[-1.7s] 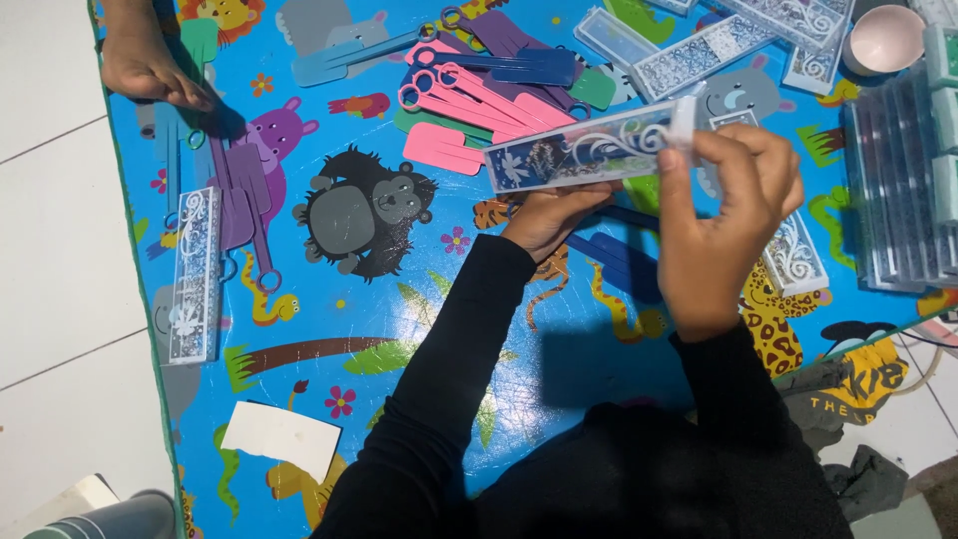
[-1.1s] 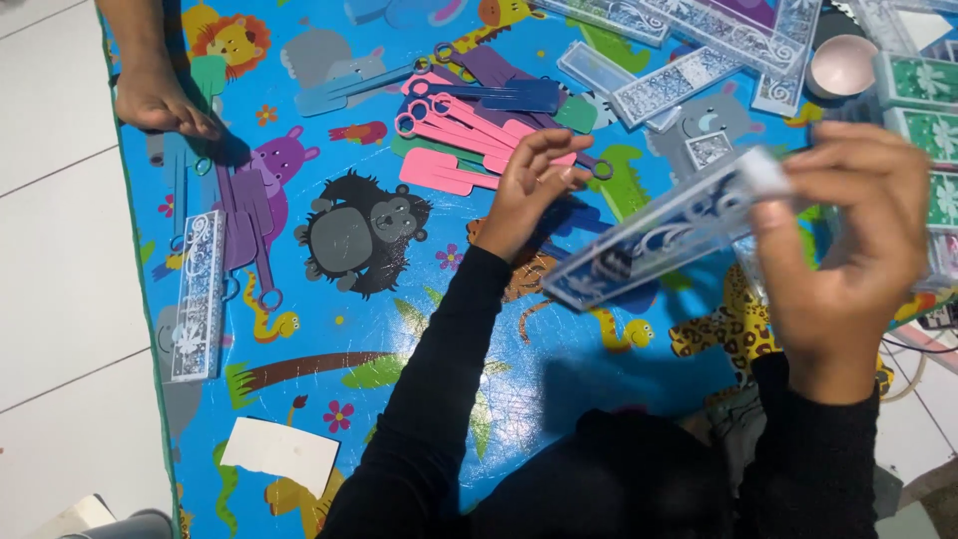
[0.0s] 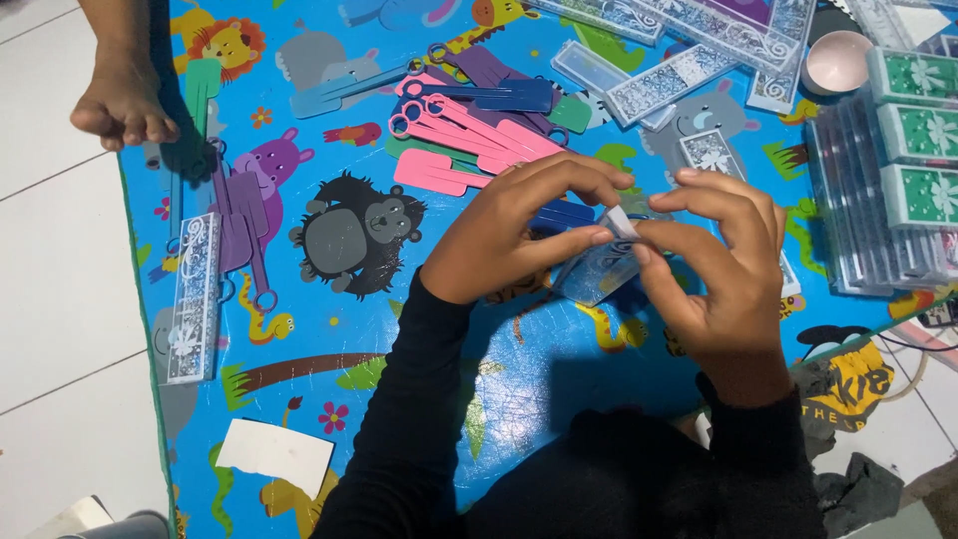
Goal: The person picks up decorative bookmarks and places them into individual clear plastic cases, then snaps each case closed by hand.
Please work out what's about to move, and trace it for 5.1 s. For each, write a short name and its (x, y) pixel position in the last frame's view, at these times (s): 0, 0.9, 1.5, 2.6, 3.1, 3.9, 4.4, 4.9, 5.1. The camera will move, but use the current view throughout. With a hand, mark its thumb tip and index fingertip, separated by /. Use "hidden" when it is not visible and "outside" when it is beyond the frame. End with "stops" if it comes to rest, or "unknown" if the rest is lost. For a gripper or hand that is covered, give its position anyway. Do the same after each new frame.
left hand: (605, 245)/(611, 208) (612, 241)/(621, 220) (615, 241)/(622, 230) (624, 216)/(604, 212) (620, 213)/(592, 219) (623, 216)/(597, 206) (621, 214)/(626, 200) (624, 222)/(623, 208) (620, 219)/(621, 207)
right hand: (637, 253)/(638, 237) (651, 236)/(709, 224) (650, 241)/(685, 222) (671, 242)/(684, 228) (673, 229)/(685, 224) (676, 232)/(716, 224) (677, 228)/(683, 219) (675, 223)/(690, 218) (669, 223)/(685, 224)

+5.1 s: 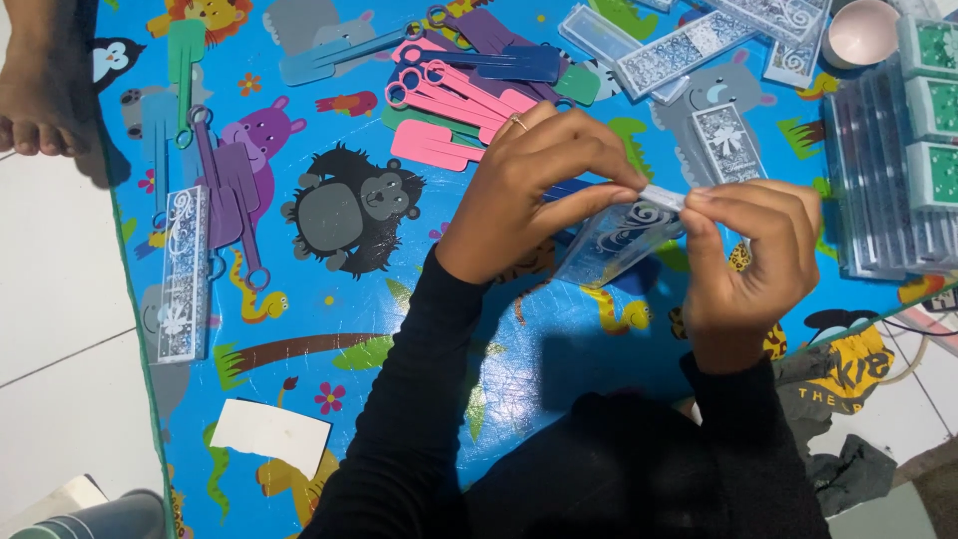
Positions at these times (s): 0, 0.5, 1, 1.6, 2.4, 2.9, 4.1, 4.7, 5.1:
clear patterned case with navy insert: (618, 240) (614, 239) (613, 244) (618, 246) (614, 243) (613, 237) (615, 139) (623, 150) (637, 139)
left hand: (632, 203)/(633, 189) (621, 199)/(623, 188) (627, 214)/(623, 198) (631, 217)/(626, 204) (630, 204)/(619, 192) (632, 193)/(620, 184) (489, 119)/(527, 98) (502, 118)/(539, 82) (537, 150)/(559, 110)
right hand: (681, 208)/(699, 209) (671, 201)/(686, 204) (674, 210)/(694, 204) (679, 215)/(691, 214) (674, 205)/(683, 209) (669, 219)/(683, 190) (697, 180)/(722, 185) (711, 188)/(726, 188) (713, 185)/(730, 186)

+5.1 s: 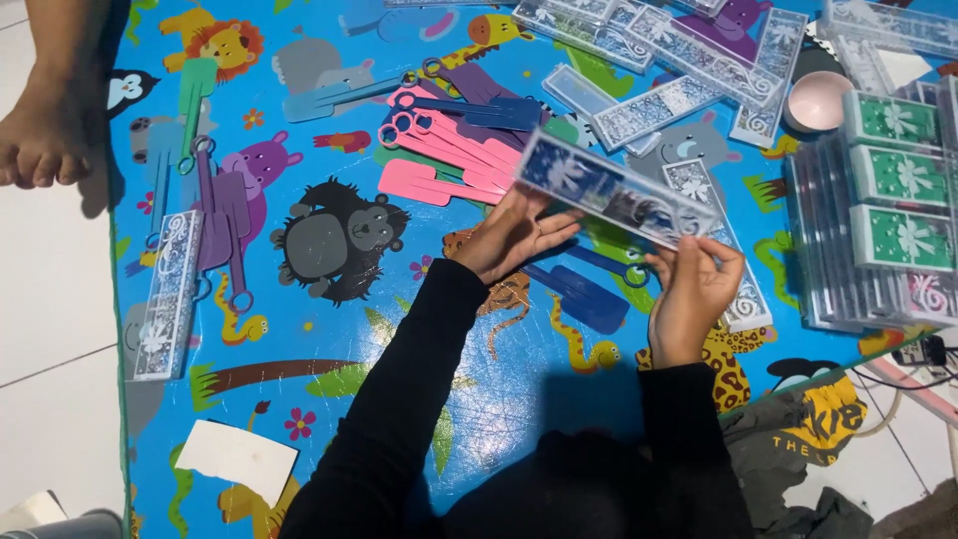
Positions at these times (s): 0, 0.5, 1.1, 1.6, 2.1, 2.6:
clear patterned case with navy insert: (617, 195) (575, 203) (580, 198) (572, 197) (581, 189) outside
left hand: (526, 200)/(547, 166) (546, 217)/(550, 188) (550, 216)/(556, 205) (549, 205)/(552, 199) (535, 190)/(555, 194) (535, 189)/(569, 174)
right hand: (685, 239)/(701, 240) (649, 240)/(667, 241) (631, 243)/(690, 212) (623, 249)/(633, 232) (619, 273)/(658, 247) (945, 248)/outside

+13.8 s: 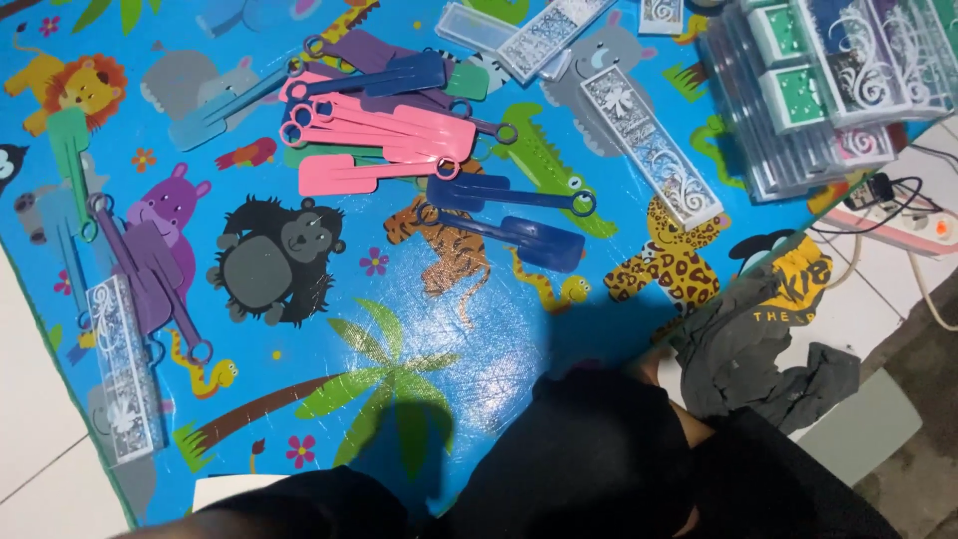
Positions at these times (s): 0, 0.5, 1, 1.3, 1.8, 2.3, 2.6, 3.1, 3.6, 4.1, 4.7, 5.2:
empty clear patterned case: (653, 147) (653, 147) (653, 147) (653, 147) (647, 181) (647, 185) (569, 164) (436, 210) (443, 220) (444, 219) (445, 221) (449, 224)

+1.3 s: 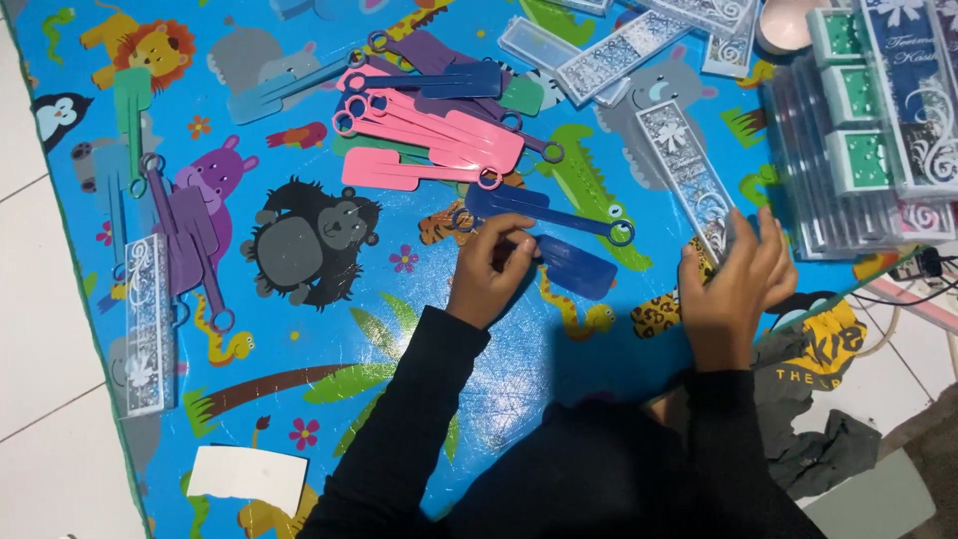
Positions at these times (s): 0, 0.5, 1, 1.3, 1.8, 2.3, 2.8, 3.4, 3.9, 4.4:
empty clear patterned case: (693, 180) (692, 196) (691, 200) (616, 167) (478, 198) (484, 208) (484, 207) (486, 209) (490, 212) (496, 212)
left hand: (530, 247)/(530, 224) (536, 240)/(536, 217) (538, 238)/(539, 218) (552, 248)/(548, 213) (532, 234)/(510, 187) (533, 233)/(517, 212) (529, 233)/(516, 215) (538, 226)/(522, 195) (537, 230)/(519, 191) (539, 237)/(526, 191)
right hand: (688, 251)/(732, 214) (698, 260)/(741, 223) (701, 265)/(738, 228) (637, 252)/(675, 208) (573, 274)/(608, 225) (590, 260)/(596, 229) (597, 259)/(595, 229) (597, 258)/(595, 230) (597, 257)/(597, 229) (600, 257)/(609, 220)

